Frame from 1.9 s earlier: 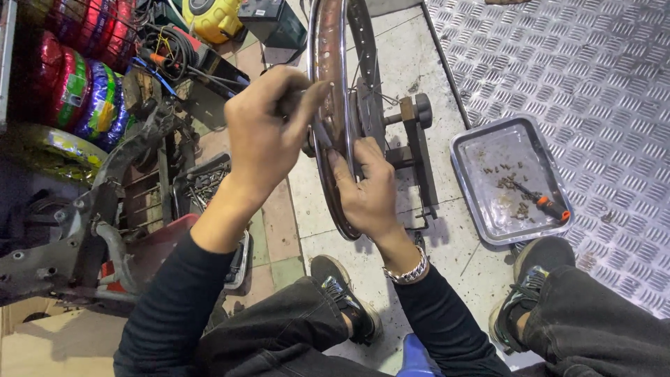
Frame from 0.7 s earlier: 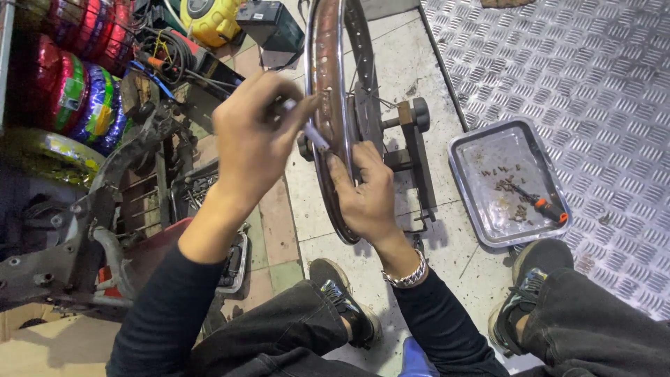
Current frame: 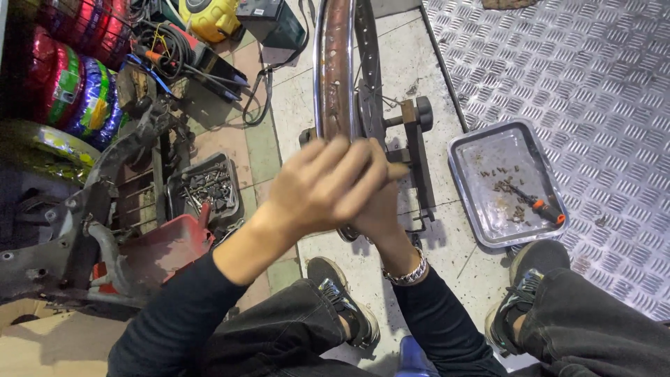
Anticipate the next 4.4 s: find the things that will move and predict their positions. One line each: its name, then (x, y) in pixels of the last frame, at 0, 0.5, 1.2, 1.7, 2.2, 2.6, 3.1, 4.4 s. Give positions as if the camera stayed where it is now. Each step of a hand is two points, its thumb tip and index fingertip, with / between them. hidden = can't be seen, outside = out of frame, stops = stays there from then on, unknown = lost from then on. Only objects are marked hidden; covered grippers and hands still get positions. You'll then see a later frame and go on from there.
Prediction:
rusty spoked wheel rim: (345, 99) (346, 104) (355, 108) (349, 110) (352, 112) (360, 104) (358, 105) (343, 106)
silver spoke wrench: (325, 131) (329, 133) (283, 134) (269, 156) hidden hidden hidden hidden
left hand: (388, 160)/(373, 149) (337, 96)/(308, 109) (280, 110)/(274, 95) (284, 79)/(282, 91) (346, 122)/(331, 96) (339, 120)/(329, 97) (338, 119)/(330, 98) (320, 135)/(327, 123)
right hand: (336, 165)/(337, 174) (336, 149)/(334, 158) (382, 46)/(387, 42) (392, 48)/(389, 47) (387, 94)/(400, 95) (379, 18)/(375, 19) (387, 166)/(384, 170) (335, 87)/(330, 78)

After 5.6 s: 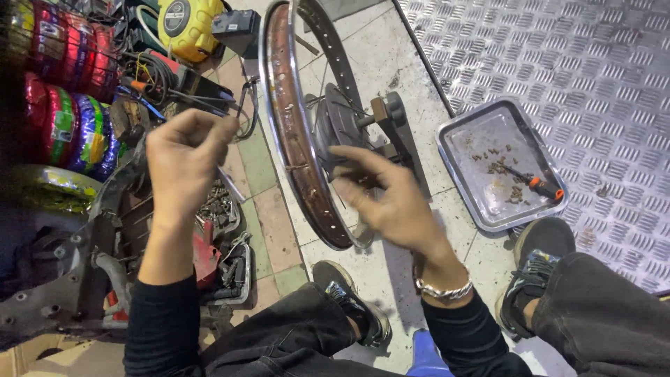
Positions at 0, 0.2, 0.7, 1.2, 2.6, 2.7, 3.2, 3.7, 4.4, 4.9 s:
rusty spoked wheel rim: (312, 119) (309, 117) (323, 111) (318, 114) (316, 116) (316, 114) (319, 113) (322, 114) (319, 116) (316, 117)
silver spoke wrench: (230, 186) (248, 166) (284, 175) (288, 167) hidden hidden (222, 187) (269, 216) hidden hidden
left hand: (235, 119)/(229, 130) (249, 126)/(241, 126) (269, 179)/(268, 167) (277, 164)/(277, 157) (303, 178)/(309, 164) (297, 178)/(303, 164) (230, 140)/(224, 127) (260, 150)/(283, 158) (295, 156)/(283, 168) (289, 164)/(285, 164)
right hand: (331, 187)/(328, 149) (300, 184)/(315, 126) (314, 168)/(312, 173) (309, 165)/(306, 176) (300, 170)/(299, 177) (301, 168)/(297, 176) (302, 167)/(302, 178) (301, 165)/(300, 181) (299, 167)/(302, 184) (297, 169)/(300, 184)

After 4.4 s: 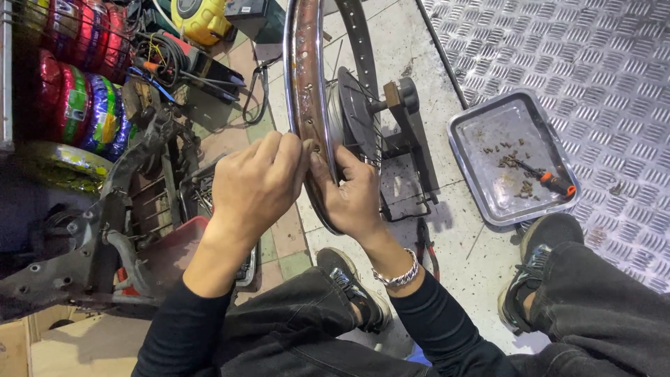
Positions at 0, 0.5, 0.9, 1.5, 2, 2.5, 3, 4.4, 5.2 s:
left hand: (303, 143)/(290, 154) (296, 151)/(292, 150) (305, 155)/(293, 154) (304, 149)/(290, 157) (306, 148)/(292, 156) (306, 146)/(292, 157) (302, 153)/(296, 151) (299, 159)/(295, 152) (314, 158)/(285, 162)

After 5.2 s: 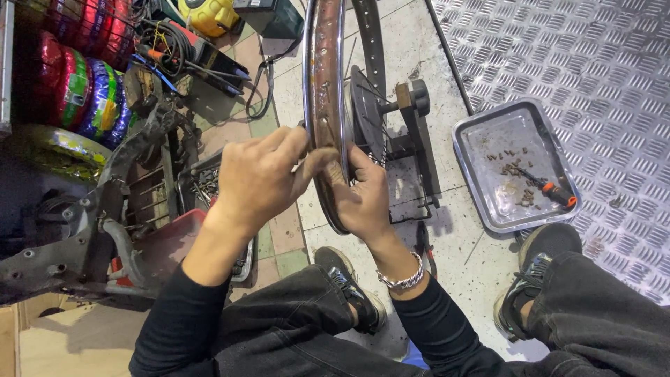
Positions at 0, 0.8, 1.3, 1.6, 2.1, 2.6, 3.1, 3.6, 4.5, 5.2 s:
silver spoke wrench: hidden hidden hidden hidden (293, 166) (310, 165) (301, 150) (307, 137) (319, 144) (315, 161)
left hand: (327, 150)/(297, 153) (307, 138)/(291, 150) (518, 170)/(494, 143) (442, 180)/(450, 163) (270, 170)/(267, 147) (292, 168)/(291, 155) (282, 158)/(277, 143) (305, 134)/(296, 105) (318, 119)/(324, 105) (294, 156)/(295, 156)
right hand: (324, 153)/(316, 157) (322, 156)/(318, 154) (322, 178)/(340, 138) (332, 188)/(350, 151) (338, 194)/(335, 183) (334, 181)/(335, 159) (329, 156)/(326, 138) (330, 157)/(325, 139) (326, 160)/(320, 147) (319, 154)/(322, 163)

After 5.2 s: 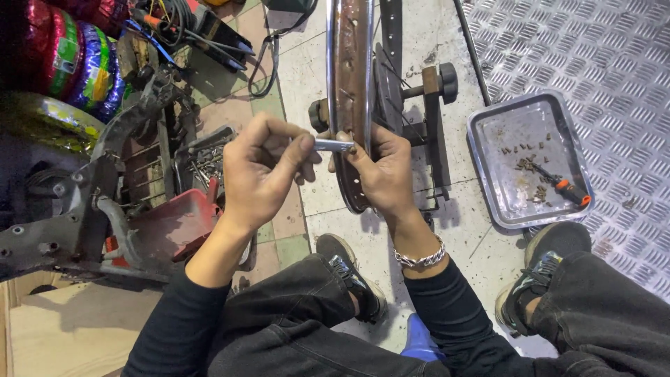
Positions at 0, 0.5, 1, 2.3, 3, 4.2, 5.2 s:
rusty spoked wheel rim: (361, 88) (355, 83) (334, 69) (341, 55) (347, 59) (326, 59) (333, 58)
silver spoke wrench: (329, 146) (345, 155) (360, 129) (319, 136) (361, 83) (328, 130) (327, 128)
left hand: (308, 139)/(308, 139) (339, 171)/(349, 180) (361, 148)/(380, 168) (361, 140)/(369, 132) (370, 131)/(379, 126) (357, 135)/(360, 129) (364, 130)/(369, 126)
right hand: (331, 138)/(334, 149) (356, 153)/(368, 116) (383, 161)/(378, 138) (303, 164)/(291, 163) (353, 29)/(378, 12) (325, 168)/(308, 163) (296, 50)/(302, 29)

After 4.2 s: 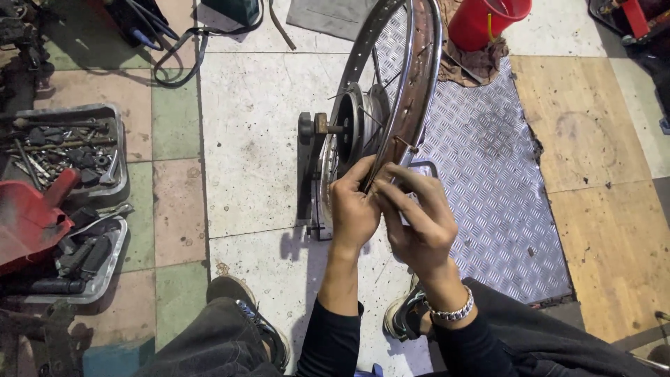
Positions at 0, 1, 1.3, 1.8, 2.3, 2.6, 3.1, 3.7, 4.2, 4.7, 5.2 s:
silver spoke wrench: (406, 159) (398, 157) (395, 157) (425, 155) (412, 162) (401, 168) (429, 158) (420, 166) (411, 173) (408, 171) (404, 167)
right hand: (378, 188)/(374, 180) (399, 95)/(411, 85) (359, 182)/(355, 176) (442, 154)/(456, 151) (358, 142)/(357, 134) (376, 192)/(370, 179) (437, 169)/(451, 155) (358, 154)/(355, 147) (406, 192)/(428, 174) (412, 107)/(420, 89) (374, 189)/(374, 187)

